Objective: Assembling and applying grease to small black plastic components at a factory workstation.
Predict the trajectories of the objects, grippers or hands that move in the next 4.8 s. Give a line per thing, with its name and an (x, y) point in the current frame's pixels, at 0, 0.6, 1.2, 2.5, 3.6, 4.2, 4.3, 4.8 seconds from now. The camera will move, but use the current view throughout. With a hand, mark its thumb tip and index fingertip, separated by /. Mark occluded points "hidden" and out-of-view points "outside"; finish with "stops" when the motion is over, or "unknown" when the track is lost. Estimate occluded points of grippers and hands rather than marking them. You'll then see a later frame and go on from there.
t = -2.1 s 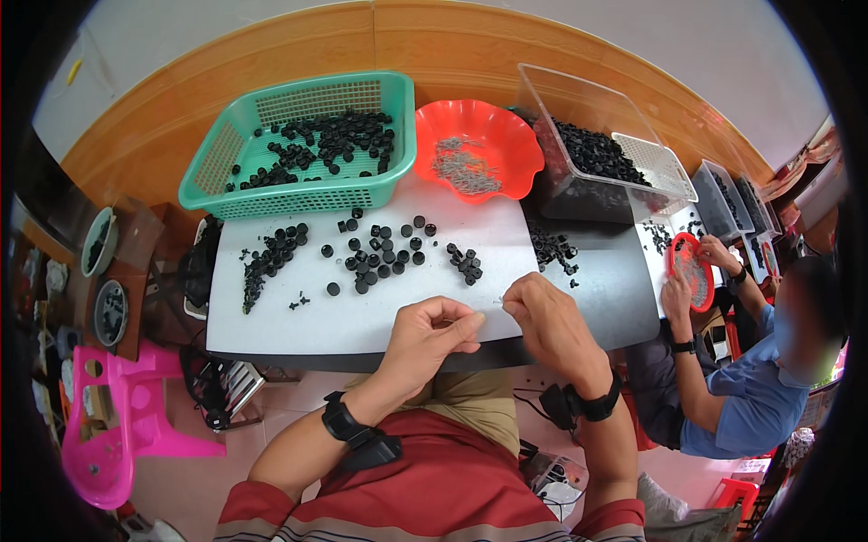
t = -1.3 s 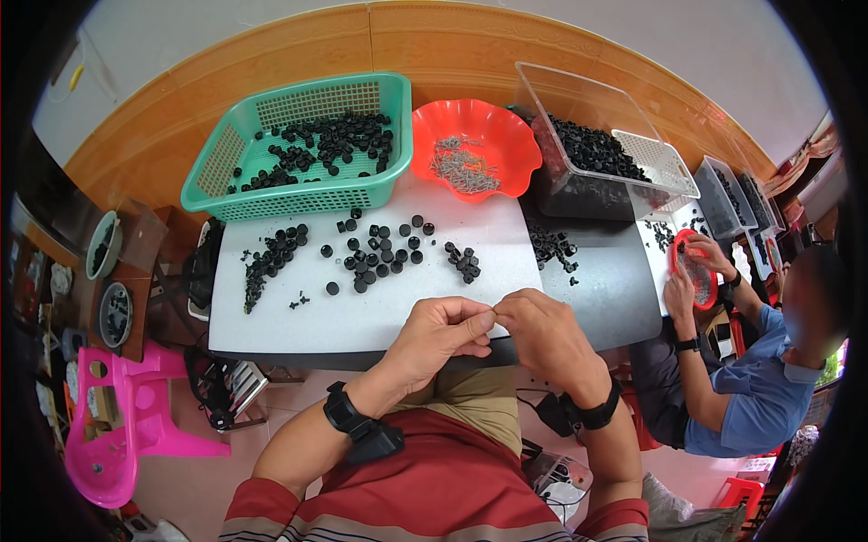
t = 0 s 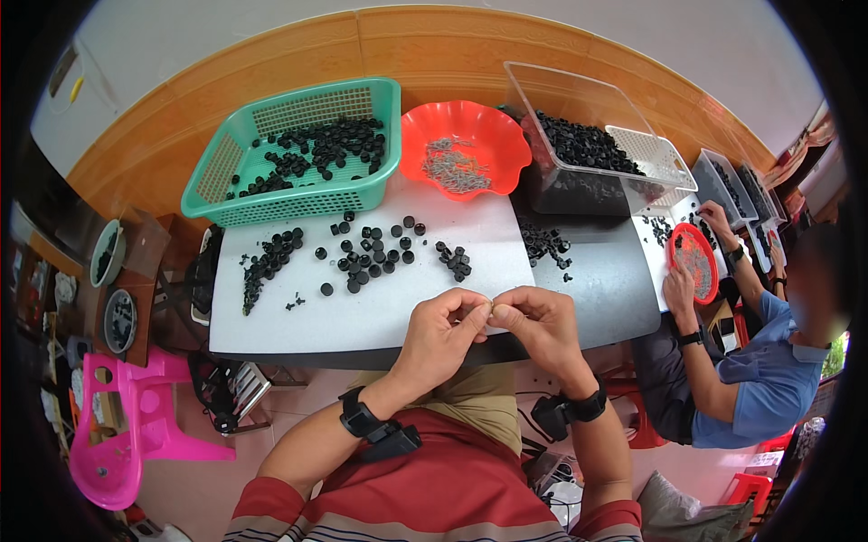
left hand: (488, 309)/(489, 308) (488, 309)/(488, 302) (479, 304)/(483, 305) (449, 323)/(465, 310) (456, 333)/(463, 321) (452, 324)/(466, 310) (451, 322)/(467, 310) (446, 324)/(457, 311)
right hand: (495, 309)/(491, 309) (500, 303)/(488, 314) (513, 295)/(510, 286) (478, 335)/(478, 324) (468, 347)/(467, 316) (463, 341)/(467, 309) (463, 339)/(469, 310) (463, 337)/(468, 324)

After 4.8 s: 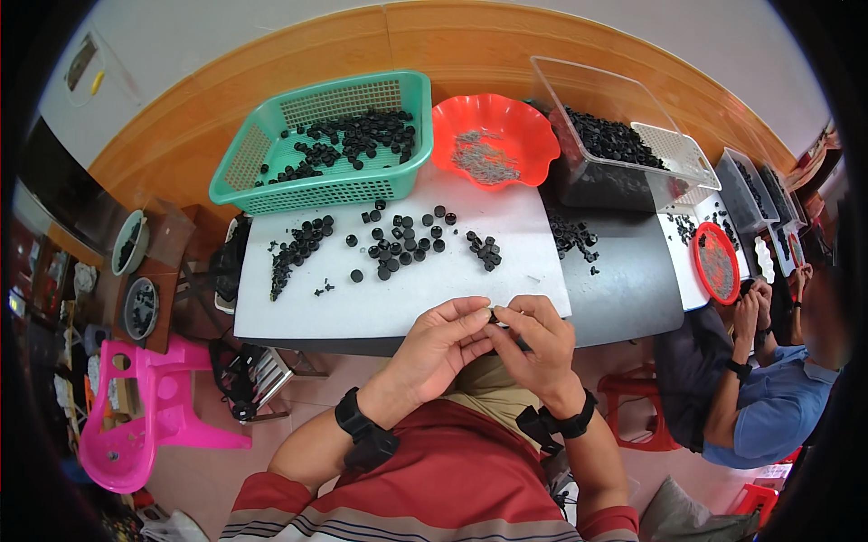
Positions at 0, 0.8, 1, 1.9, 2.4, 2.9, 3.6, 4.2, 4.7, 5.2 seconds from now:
small black plastic insert: (492, 318) (518, 322) (521, 326) (511, 318) (495, 327) (495, 326) (482, 332) (483, 332) stops
round black plastic cap: hidden hidden hidden (463, 297) (476, 320) (468, 317) (474, 327) (478, 328) (480, 330) (481, 337)
left hand: (476, 312)/(487, 300) (440, 260)/(437, 244) (435, 256)/(435, 254) (464, 309)/(458, 290) (475, 328)/(480, 307) (451, 321)/(468, 300) (456, 330)/(468, 313) (460, 333)/(471, 316) (463, 335)/(475, 318) (471, 338)/(481, 324)
right hand: (493, 326)/(498, 312) (513, 328)/(525, 314) (516, 332)/(528, 319) (506, 327)/(516, 314) (490, 334)/(498, 315) (492, 334)/(498, 316) (481, 343)/(484, 323) (484, 342)/(487, 322) (485, 343)/(488, 324) (488, 350)/(491, 331)

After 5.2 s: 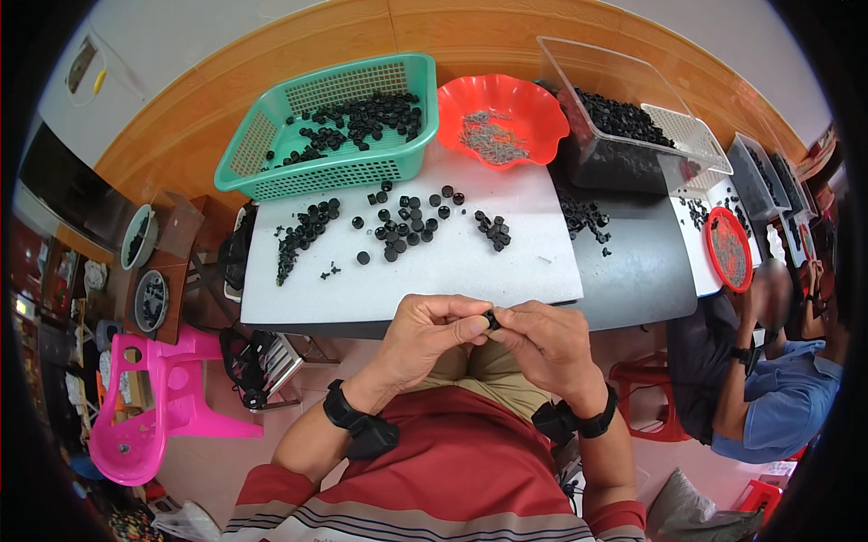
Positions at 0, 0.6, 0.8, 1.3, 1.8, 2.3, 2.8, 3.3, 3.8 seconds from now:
round black plastic cap: (490, 320) (492, 323) (493, 323) (491, 329) (509, 246) hidden hidden hidden hidden
small black plastic insert: hidden hidden hidden hidden hidden hidden (485, 221) (460, 268) (471, 296)
left hand: (479, 320)/(489, 306) (485, 324)/(495, 311) (486, 327)/(495, 314) (480, 327)/(480, 308) (471, 321)/(473, 311) (462, 315)/(465, 310) (472, 314)/(474, 309) (438, 278)/(445, 269) (459, 295)/(460, 289)
right hand: (496, 333)/(500, 313) (495, 333)/(502, 319) (494, 332)/(504, 324) (487, 343)/(484, 311) (499, 257)/(508, 235) (487, 197)/(492, 183) (479, 223)/(483, 210) (463, 272)/(462, 251) (531, 276)/(533, 260)

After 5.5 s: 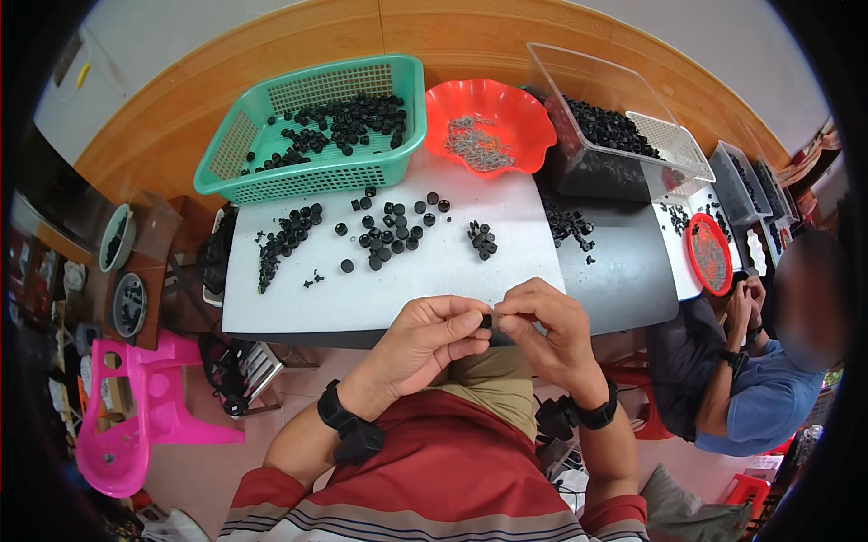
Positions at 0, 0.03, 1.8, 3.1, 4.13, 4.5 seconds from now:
small black plastic insert: (486, 321) (486, 321) (493, 323) (498, 323) (521, 311) (525, 309)
left hand: (466, 311)/(485, 310) (466, 312)/(484, 308) (477, 315)/(485, 314) (484, 317)/(491, 307) (414, 257)/(410, 244) (424, 265)/(421, 258)
right hand: (498, 323)/(496, 311) (500, 324)/(497, 312) (486, 336)/(494, 301) (490, 334)/(500, 314) (513, 315)/(527, 301) (519, 313)/(528, 300)

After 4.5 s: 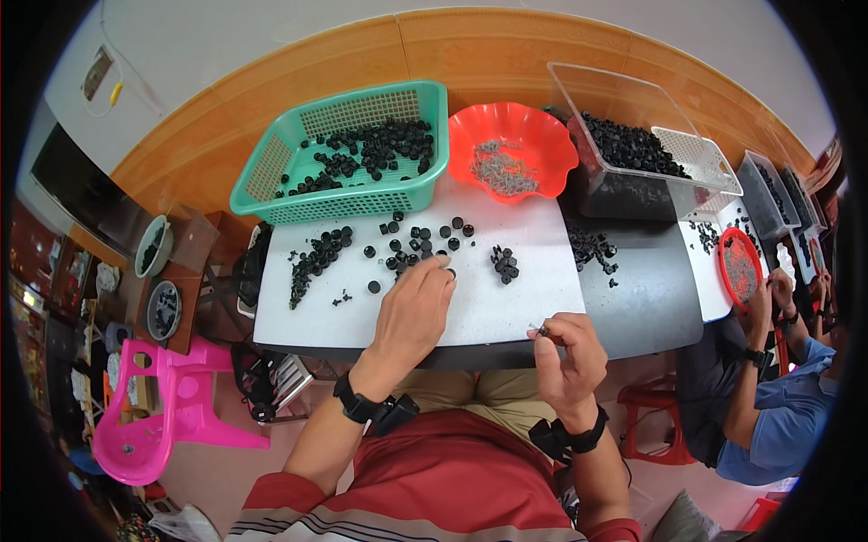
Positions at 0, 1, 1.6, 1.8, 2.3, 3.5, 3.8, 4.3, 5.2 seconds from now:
small black plastic insert: (542, 332) (523, 335) (506, 343) (502, 344) (501, 345) (504, 352) (504, 354) (506, 353) hidden
round black plastic cap: (450, 272) (479, 325) (489, 335) (491, 337) (494, 341) (500, 349) (500, 351) (503, 350) (495, 350)
left hand: (447, 287)/(445, 280) (476, 335)/(475, 316) (472, 339)/(485, 320) (475, 341)/(486, 323) (481, 348)/(490, 330) (485, 351)/(497, 336) (486, 354)/(497, 339) (493, 358)/(503, 344) (477, 352)/(476, 338)
right hand: (536, 336)/(545, 323) (517, 340)/(525, 325) (502, 350)/(511, 333) (499, 352)/(507, 335) (499, 354)/(506, 337) (505, 360)/(512, 344) (506, 361)/(511, 346) (506, 359)/(514, 348) (485, 362)/(492, 340)

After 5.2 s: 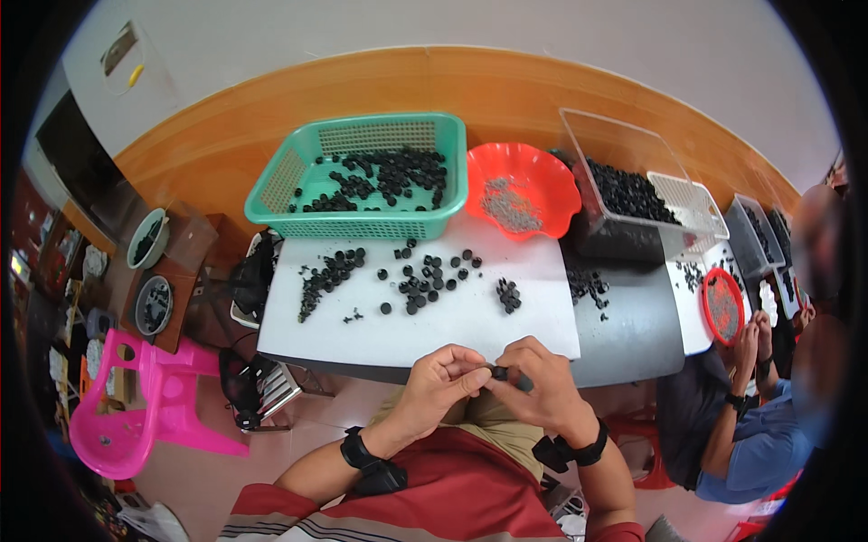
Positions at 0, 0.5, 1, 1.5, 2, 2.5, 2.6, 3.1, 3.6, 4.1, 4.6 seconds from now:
left hand: (481, 373)/(481, 361) (463, 353)/(463, 351) (471, 358)/(471, 354) (475, 358)/(476, 355) (478, 358)/(479, 354) (485, 360)/(486, 357) (486, 361)/(486, 357) (490, 355)/(487, 349) stops
right hand: (489, 383)/(497, 364) (465, 193)/(471, 173) (488, 285)/(484, 274) (521, 300)/(522, 289) (517, 320)/(516, 310) (526, 300)/(526, 287) (531, 267)/(533, 256) (520, 234)/(517, 209) (523, 221)/(517, 207) (523, 213)/(522, 198) (531, 209)/(529, 198)

